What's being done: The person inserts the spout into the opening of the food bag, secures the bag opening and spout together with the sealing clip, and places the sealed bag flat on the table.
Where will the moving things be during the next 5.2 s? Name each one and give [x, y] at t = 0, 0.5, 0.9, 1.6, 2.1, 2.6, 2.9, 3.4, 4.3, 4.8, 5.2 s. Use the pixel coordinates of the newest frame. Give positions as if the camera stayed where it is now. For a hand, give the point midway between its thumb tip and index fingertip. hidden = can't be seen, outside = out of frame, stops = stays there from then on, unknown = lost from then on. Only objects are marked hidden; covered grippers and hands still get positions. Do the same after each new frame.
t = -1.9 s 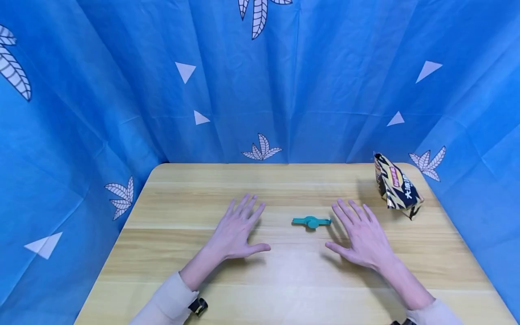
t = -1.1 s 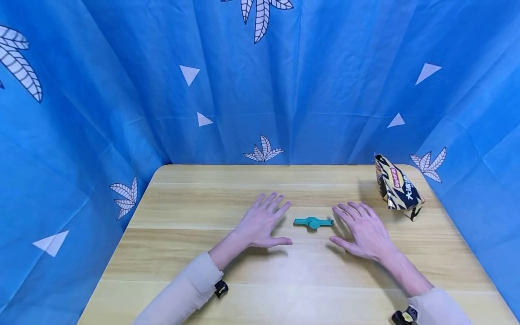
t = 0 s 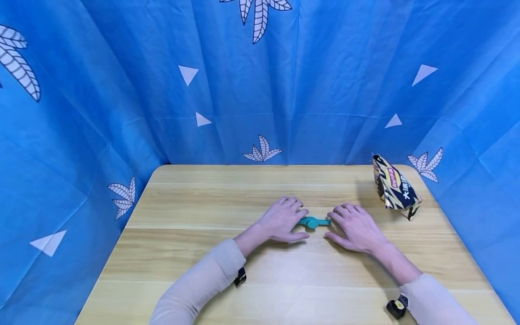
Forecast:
teal capped spout: [312, 223] [312, 223] [313, 224] [312, 224] [309, 224] [307, 224] [305, 224] [299, 222] [292, 221] [286, 219] [283, 220]
teal hinged sealing clip: [314, 222] [314, 222] [317, 223] [316, 223] [313, 222] [311, 222] [310, 222] [304, 222] [296, 220] [292, 219] [289, 220]
left hand: [306, 224] [308, 224] [309, 225] [307, 226] [304, 225] [300, 226] [298, 226] [294, 222] [287, 221] [282, 221] [279, 222]
right hand: [324, 226] [324, 225] [324, 225] [324, 224] [322, 223] [319, 223] [316, 223] [310, 223] [303, 221] stops

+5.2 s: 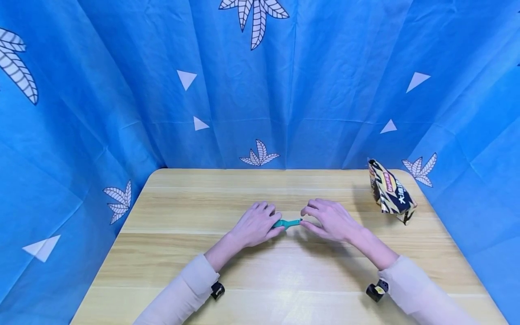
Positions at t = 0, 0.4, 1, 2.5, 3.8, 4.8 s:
teal capped spout: [280, 224] [279, 223] [280, 224] [273, 223] [270, 222] [268, 222]
teal hinged sealing clip: [286, 224] [285, 223] [286, 224] [278, 226] [274, 228] [275, 230]
left hand: [277, 226] [275, 226] [276, 227] [268, 225] [265, 224] [264, 224]
right hand: [299, 222] [297, 223] [298, 225] [288, 233] [286, 243] [298, 228]

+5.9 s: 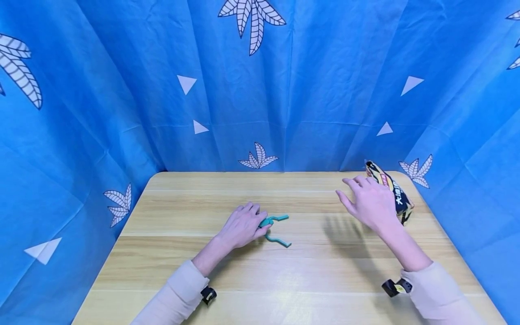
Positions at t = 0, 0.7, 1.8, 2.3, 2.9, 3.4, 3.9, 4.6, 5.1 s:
black and gold chip bag: [394, 192] [394, 192] [381, 187] [380, 187] [376, 186] [364, 187] [350, 187] [331, 188] [322, 190]
right hand: [338, 186] [361, 175] [375, 174] [375, 174] [374, 171] [363, 170] [352, 169] [337, 170] [330, 173]

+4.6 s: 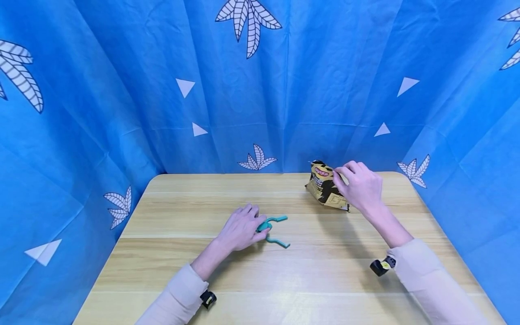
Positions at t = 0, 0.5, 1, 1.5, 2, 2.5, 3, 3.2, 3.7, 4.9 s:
black and gold chip bag: [327, 188] [318, 190] [313, 196] [315, 198] [317, 199] [316, 201] stops
teal capped spout: [265, 227] [264, 226] [265, 226] [265, 225] [268, 222] [270, 218] [277, 209] [280, 207] [284, 200] [292, 186]
left hand: [262, 229] [261, 229] [262, 228] [262, 228] [264, 226] [267, 221] [273, 211] [277, 208] [281, 202] [287, 187]
right hand: [334, 170] [327, 174] [325, 176] [329, 180] [331, 182] [329, 185] [328, 188] stops

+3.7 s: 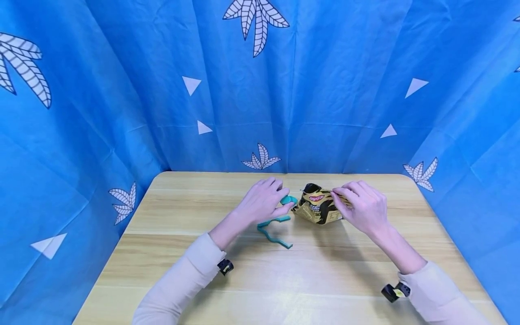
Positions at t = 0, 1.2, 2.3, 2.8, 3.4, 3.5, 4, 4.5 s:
teal capped spout: [288, 200] [297, 187] [307, 186] stops
left hand: [285, 202] [292, 187] [303, 185] [307, 185] [309, 185] [308, 186] stops

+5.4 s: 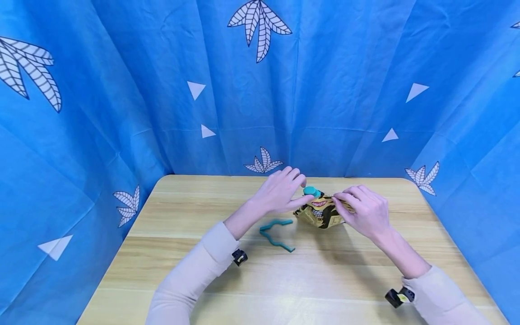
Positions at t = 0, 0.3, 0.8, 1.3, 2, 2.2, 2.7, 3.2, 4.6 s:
left hand: [305, 193] [295, 196] [285, 203] [275, 214] [267, 228] [266, 233] [267, 238] [265, 240] [264, 241]

